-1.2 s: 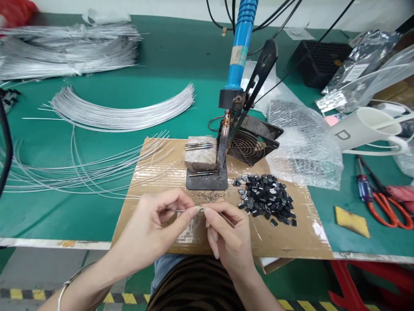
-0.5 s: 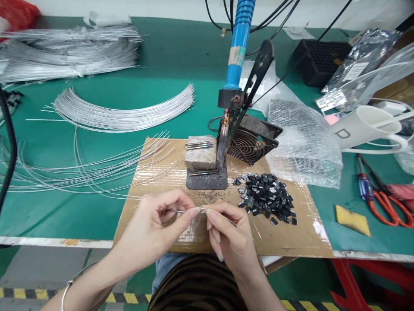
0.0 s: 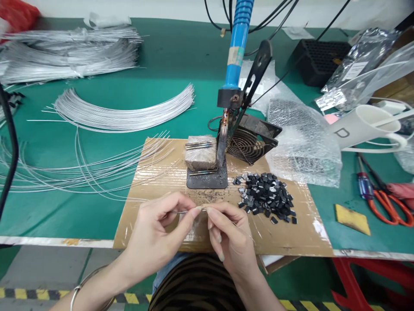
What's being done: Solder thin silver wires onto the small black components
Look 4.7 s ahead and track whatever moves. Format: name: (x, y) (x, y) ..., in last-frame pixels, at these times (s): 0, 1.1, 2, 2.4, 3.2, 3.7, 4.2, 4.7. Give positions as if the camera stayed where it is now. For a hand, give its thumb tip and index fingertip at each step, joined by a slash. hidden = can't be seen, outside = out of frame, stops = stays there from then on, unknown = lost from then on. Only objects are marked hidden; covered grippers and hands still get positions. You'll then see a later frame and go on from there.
pair of thin silver wires: (121, 200) (120, 204) (119, 206) (120, 205) (119, 208) (120, 214) (92, 215) (93, 197)
short thin metal pin: (228, 219) (230, 218) (228, 220) (230, 219) (229, 222) (229, 223) (269, 214) hidden
left hand: (196, 208)/(194, 220) (195, 208)/(193, 218) (197, 211)/(195, 221) (197, 215)/(195, 226) (195, 213)/(196, 223) (195, 213)/(196, 220) (169, 193)/(174, 193) unknown
right hand: (210, 210)/(204, 212) (215, 208)/(205, 207) (211, 214)/(205, 217) (211, 215)/(208, 221) (212, 215)/(205, 217) (211, 214)/(205, 214) (274, 206)/(256, 202) (272, 212)/(257, 211)

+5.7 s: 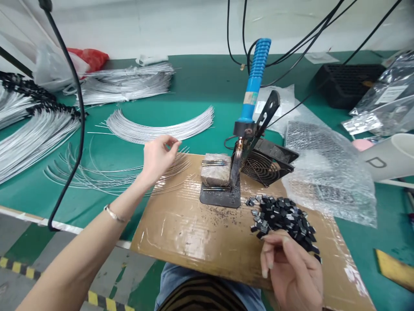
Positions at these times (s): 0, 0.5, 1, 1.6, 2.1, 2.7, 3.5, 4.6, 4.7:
pair of thin silver wires: hidden hidden (161, 141) (156, 138) (142, 134) (122, 211) (128, 229) (140, 219) (144, 219)
short thin metal pin: hidden hidden hidden hidden hidden (232, 240) (234, 252) (244, 250) (247, 252)
left hand: (181, 143)/(179, 146) (182, 130)/(179, 126) (184, 133)/(181, 128) (178, 128)/(176, 124) (167, 123)/(166, 127) (131, 214)/(134, 223) (145, 227)/(145, 238) (176, 227)/(192, 211) (204, 245)/(223, 226)
right hand: (285, 242)/(269, 241) (284, 240)/(268, 239) (280, 240)/(266, 239) (278, 238)/(265, 237) (280, 241)/(265, 238) (215, 234)/(209, 222) (211, 232)/(208, 230) (225, 229)/(222, 234) (226, 229)/(223, 234)

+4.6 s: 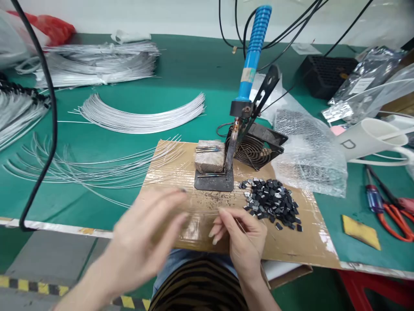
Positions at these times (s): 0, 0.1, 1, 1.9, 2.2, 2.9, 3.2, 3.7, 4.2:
pair of thin silver wires: (133, 207) (137, 207) (150, 185) (149, 199) (144, 202) stops
short thin metal pin: (239, 225) (242, 227) (252, 218) (240, 228) (250, 222) (243, 226) (241, 219) stops
left hand: (173, 212)/(189, 194) (202, 226)/(221, 206) (205, 211)/(209, 218) (210, 218)/(210, 225) (208, 209)/(203, 220) (210, 212)/(206, 222) stops
right hand: (221, 209)/(218, 214) (222, 210)/(219, 215) (264, 204)/(235, 210) (219, 215)/(219, 231) (233, 202)/(224, 213) (222, 213)/(215, 212) (223, 213)/(219, 217) stops

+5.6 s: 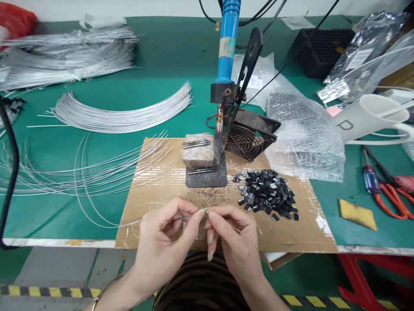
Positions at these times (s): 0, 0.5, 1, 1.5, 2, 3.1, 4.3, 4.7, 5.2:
pair of thin silver wires: (116, 225) (116, 225) (115, 219) (115, 223) (116, 225) (70, 266) hidden hidden hidden
pair of thin silver wires: hidden hidden hidden hidden hidden hidden hidden (129, 126) (97, 125)
short thin metal pin: (235, 229) (235, 228) (235, 223) (236, 225) (234, 225) (270, 214) hidden hidden hidden
left hand: (197, 213)/(196, 223) (200, 215)/(198, 225) (200, 217)/(198, 229) (199, 215)/(199, 224) (199, 217)/(199, 224) (174, 244)/(185, 243) (158, 117)/(152, 111) (150, 114)/(147, 109) (125, 107)/(124, 110)
right hand: (211, 215)/(206, 216) (213, 217)/(208, 220) (214, 218)/(210, 225) (214, 215)/(208, 218) (214, 216)/(208, 217) (283, 207)/(257, 203) (273, 210)/(255, 210) stops

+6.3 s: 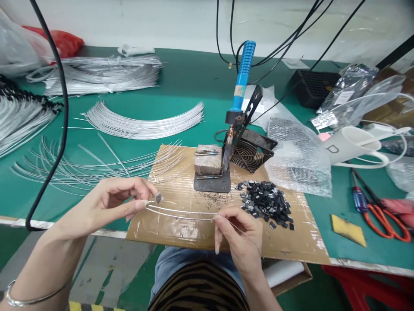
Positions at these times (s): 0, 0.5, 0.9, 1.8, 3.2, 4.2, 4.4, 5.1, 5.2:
pair of thin silver wires: (144, 202) (141, 202) (138, 190) (145, 189) stops
left hand: (146, 202)/(144, 208) (161, 212)/(165, 212) (208, 217)/(205, 229) (209, 211)/(208, 221) (212, 215)/(209, 222) (209, 213)/(209, 219) (210, 213)/(210, 220) (212, 216)/(210, 225) (212, 216)/(210, 225)
right hand: (214, 216)/(215, 224) (214, 219)/(214, 229) (216, 216)/(215, 227) (218, 212)/(213, 211) (222, 211)/(218, 214) (221, 213)/(217, 214) (221, 213)/(217, 215) (222, 217)/(220, 222) (224, 216)/(220, 221)

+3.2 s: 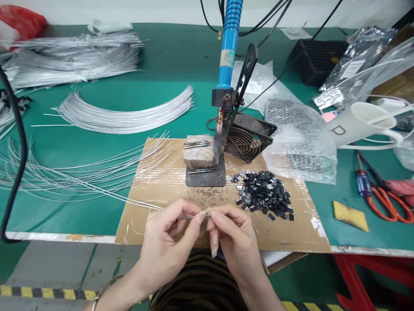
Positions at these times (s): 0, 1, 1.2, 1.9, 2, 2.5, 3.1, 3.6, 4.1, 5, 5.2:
pair of thin silver wires: (120, 198) (121, 200) (120, 200) (121, 198) (121, 198) (123, 198) (123, 200) (94, 194) (92, 176) hidden hidden
pair of thin silver wires: hidden hidden hidden hidden hidden hidden hidden hidden hidden (119, 122) (87, 132)
short thin metal pin: (232, 221) (234, 226) (233, 226) (235, 222) (235, 222) (235, 221) (234, 224) (276, 209) (269, 208) hidden hidden
left hand: (204, 216)/(201, 223) (200, 214)/(200, 220) (201, 214)/(201, 222) (203, 217)/(202, 226) (203, 217)/(202, 226) (202, 216)/(203, 222) (201, 215)/(202, 220) (163, 173)/(165, 172) (157, 134)/(158, 138) (141, 103)/(139, 104) (123, 114)/(121, 119)
right hand: (213, 213)/(209, 216) (212, 215)/(208, 215) (212, 215)/(209, 216) (214, 219)/(212, 224) (216, 218)/(212, 222) (216, 215)/(212, 219) (215, 215)/(211, 217) (288, 201)/(263, 195) (277, 203)/(260, 200) (271, 204)/(257, 203) (271, 204)/(257, 202)

